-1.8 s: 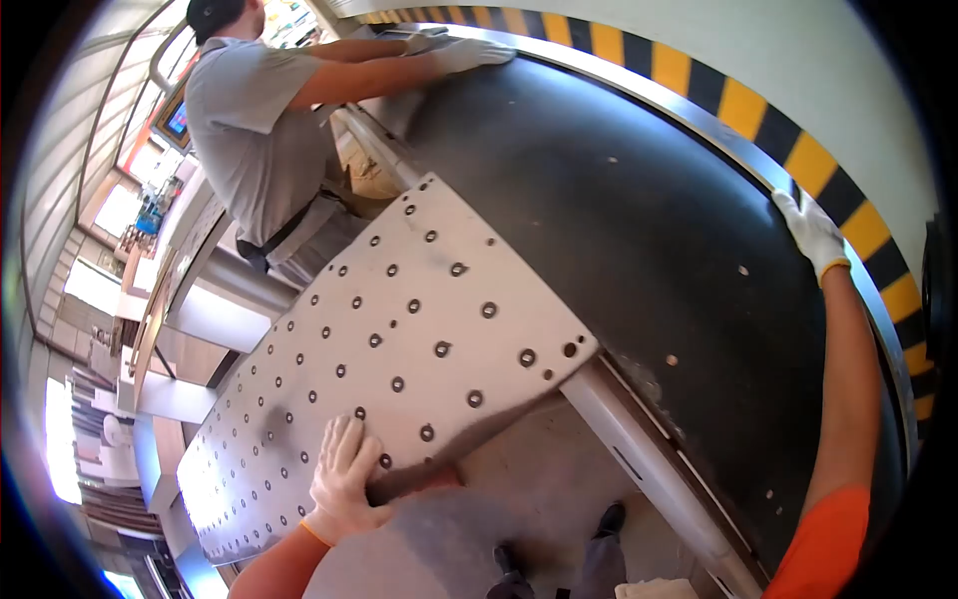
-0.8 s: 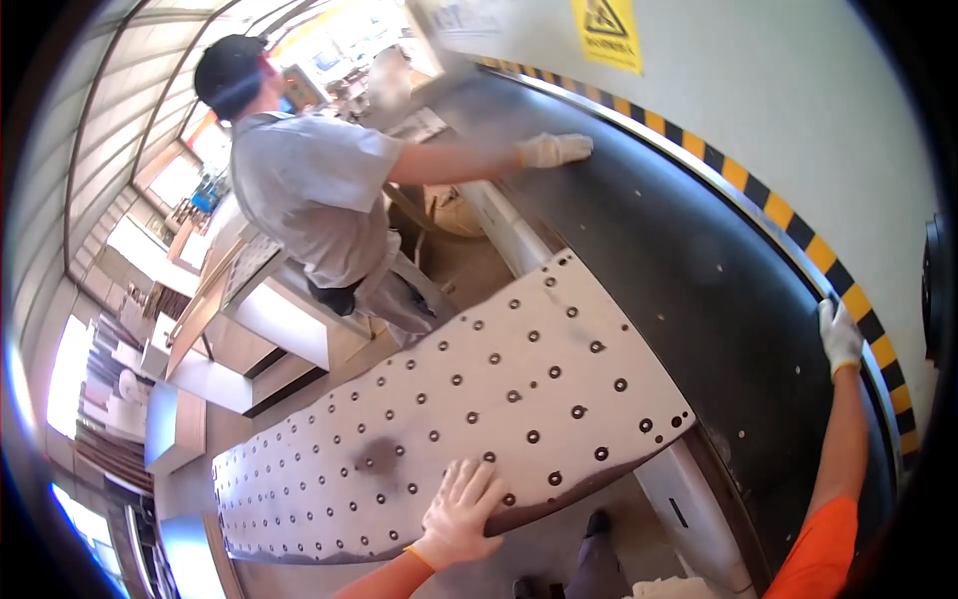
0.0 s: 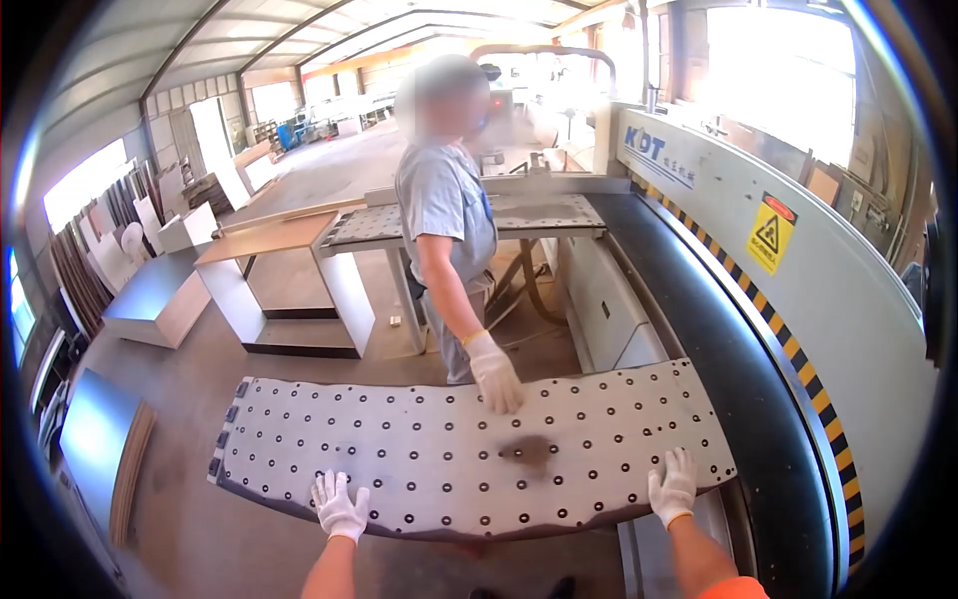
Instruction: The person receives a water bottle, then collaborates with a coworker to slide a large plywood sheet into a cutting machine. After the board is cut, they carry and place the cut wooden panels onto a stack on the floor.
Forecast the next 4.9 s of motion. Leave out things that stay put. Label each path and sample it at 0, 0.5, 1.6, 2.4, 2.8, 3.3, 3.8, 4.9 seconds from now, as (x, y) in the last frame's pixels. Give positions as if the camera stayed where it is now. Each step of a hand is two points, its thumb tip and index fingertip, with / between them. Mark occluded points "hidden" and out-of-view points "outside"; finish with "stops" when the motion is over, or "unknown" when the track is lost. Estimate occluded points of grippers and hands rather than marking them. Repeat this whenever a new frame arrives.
left hand: (363, 491)/(340, 476) (348, 485)/(331, 478) (334, 506)/(307, 509) stops

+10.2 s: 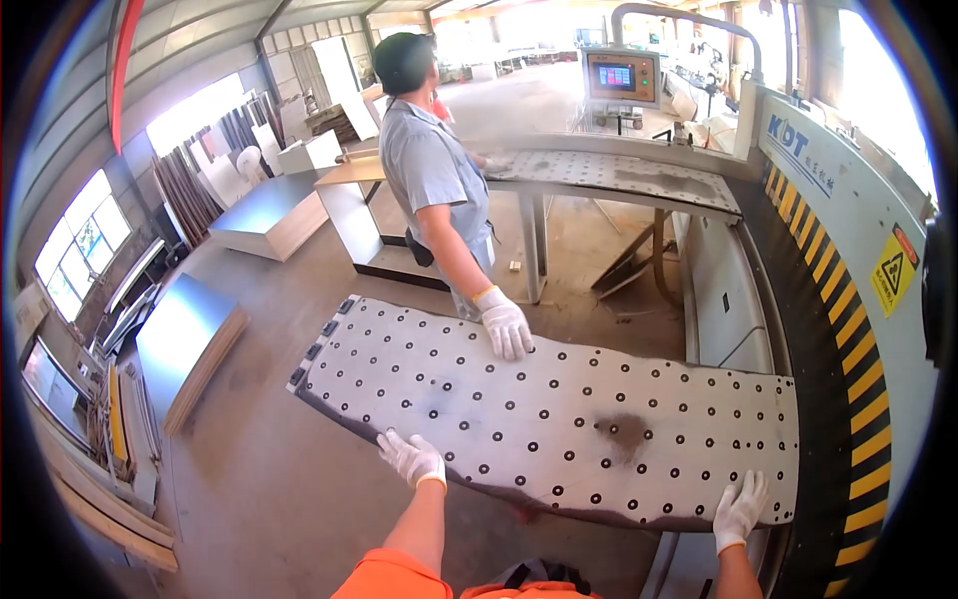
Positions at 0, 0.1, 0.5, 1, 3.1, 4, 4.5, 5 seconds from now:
right hand: (735, 491)/(753, 475) (735, 490)/(753, 475) (735, 490)/(752, 476) (735, 490)/(752, 475) outside unknown

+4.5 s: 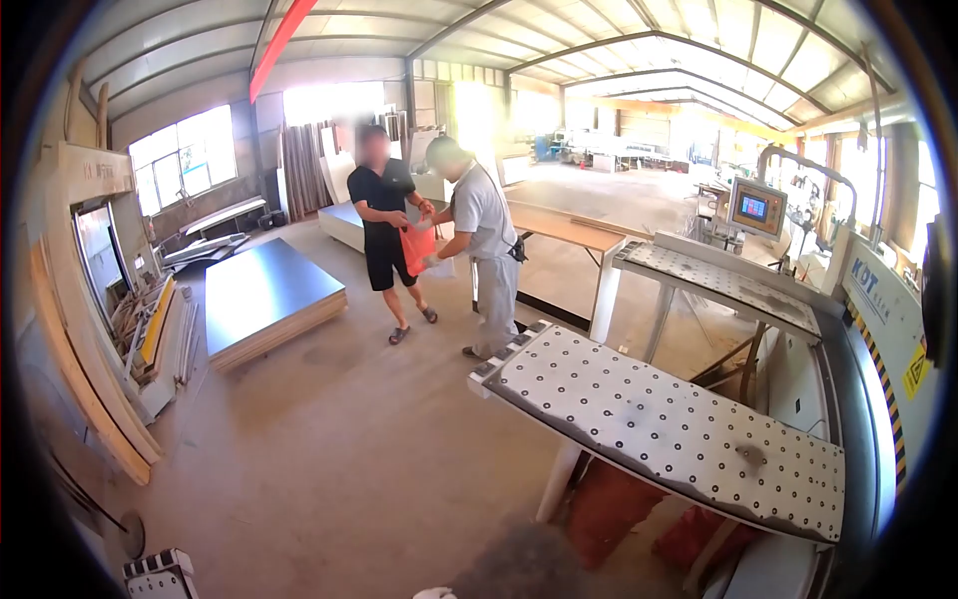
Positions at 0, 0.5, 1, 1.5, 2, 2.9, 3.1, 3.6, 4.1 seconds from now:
long thin wood strip: hidden hidden (824, 426) (826, 529) (773, 516) (663, 474) (662, 452) (657, 427) (659, 441)
white work glove: hidden hidden outside (734, 596) outside outside outside (644, 594) (643, 579)

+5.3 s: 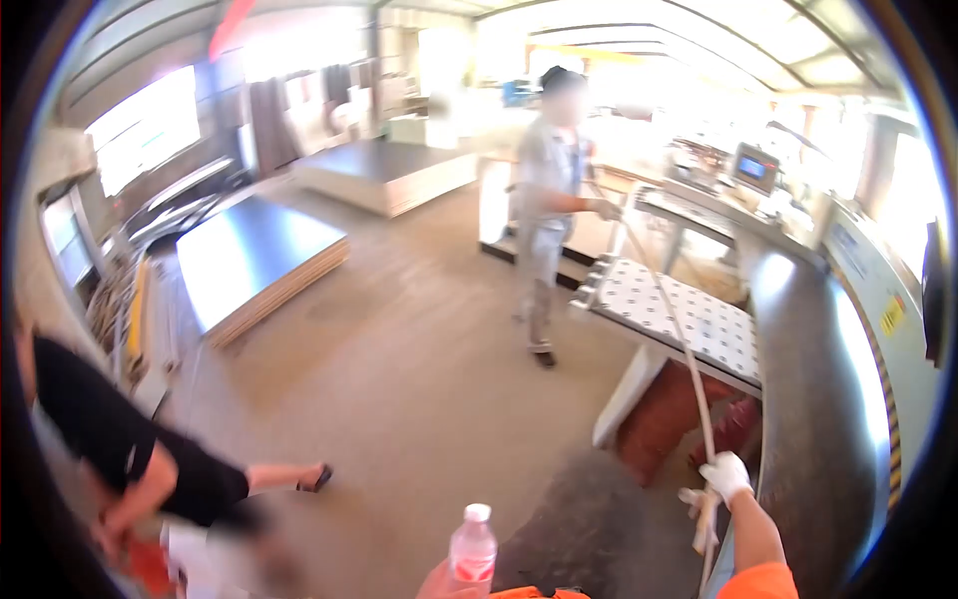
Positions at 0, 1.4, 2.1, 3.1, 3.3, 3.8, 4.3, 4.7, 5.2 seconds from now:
long thin wood strip: (692, 359) (633, 315) hidden hidden hidden hidden hidden hidden hidden
clear plastic water bottle: (473, 554) (471, 453) (453, 598) hidden hidden hidden hidden hidden hidden
white work glove: (700, 512) (459, 481) (409, 575) hidden hidden hidden (369, 582) (364, 592) (499, 538)
left hand: (470, 587)/(471, 554) (461, 458)/(480, 474) (460, 575)/(458, 585) (415, 556)/(411, 559) (408, 561)/(410, 558) (369, 567)/(374, 567) (360, 573)/(357, 568) (367, 586)/(365, 584) (465, 525)/(486, 546)
right hand: (705, 470)/(710, 471) (518, 437)/(521, 430) outside unknown

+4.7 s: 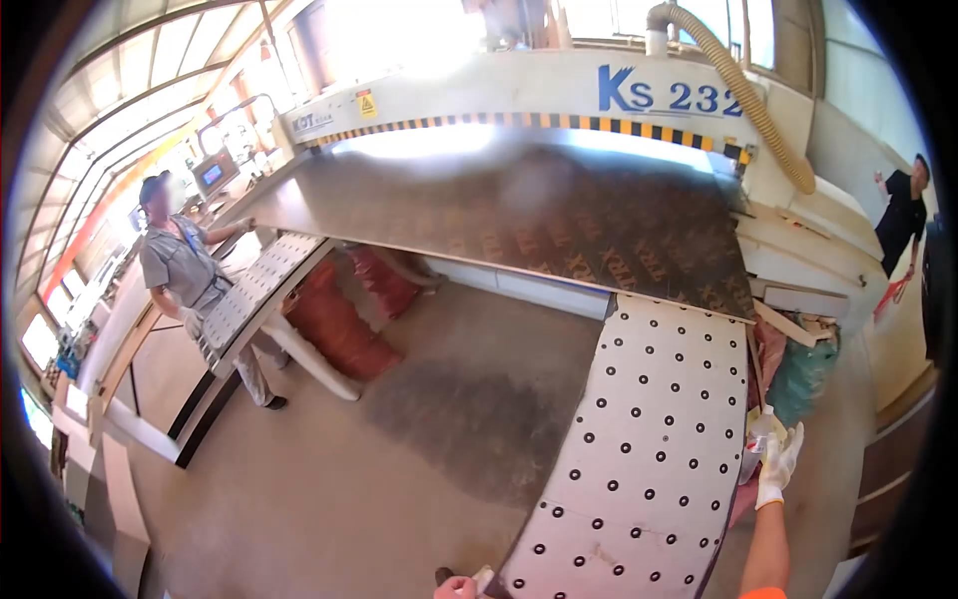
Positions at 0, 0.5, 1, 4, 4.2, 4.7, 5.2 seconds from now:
large dark plywood sheet with TRX print: (486, 202) (486, 202) (486, 202) (335, 249) (334, 252) (314, 276) (307, 291)
white work glove: (482, 581) (358, 454) (371, 404) (329, 323) (328, 330) (315, 392) (316, 395)
left hand: (470, 578)/(472, 582) (344, 480)/(369, 467) (357, 383)/(366, 386) (319, 304)/(330, 315) (321, 309)/(326, 323) (309, 371)/(313, 387) (318, 380)/(319, 397)
right hand: (773, 439)/(797, 425) (356, 510)/(369, 489) (391, 427)/(402, 408) (421, 309)/(431, 313) (424, 307)/(439, 306) (431, 327)/(444, 316) (443, 313)/(455, 302)

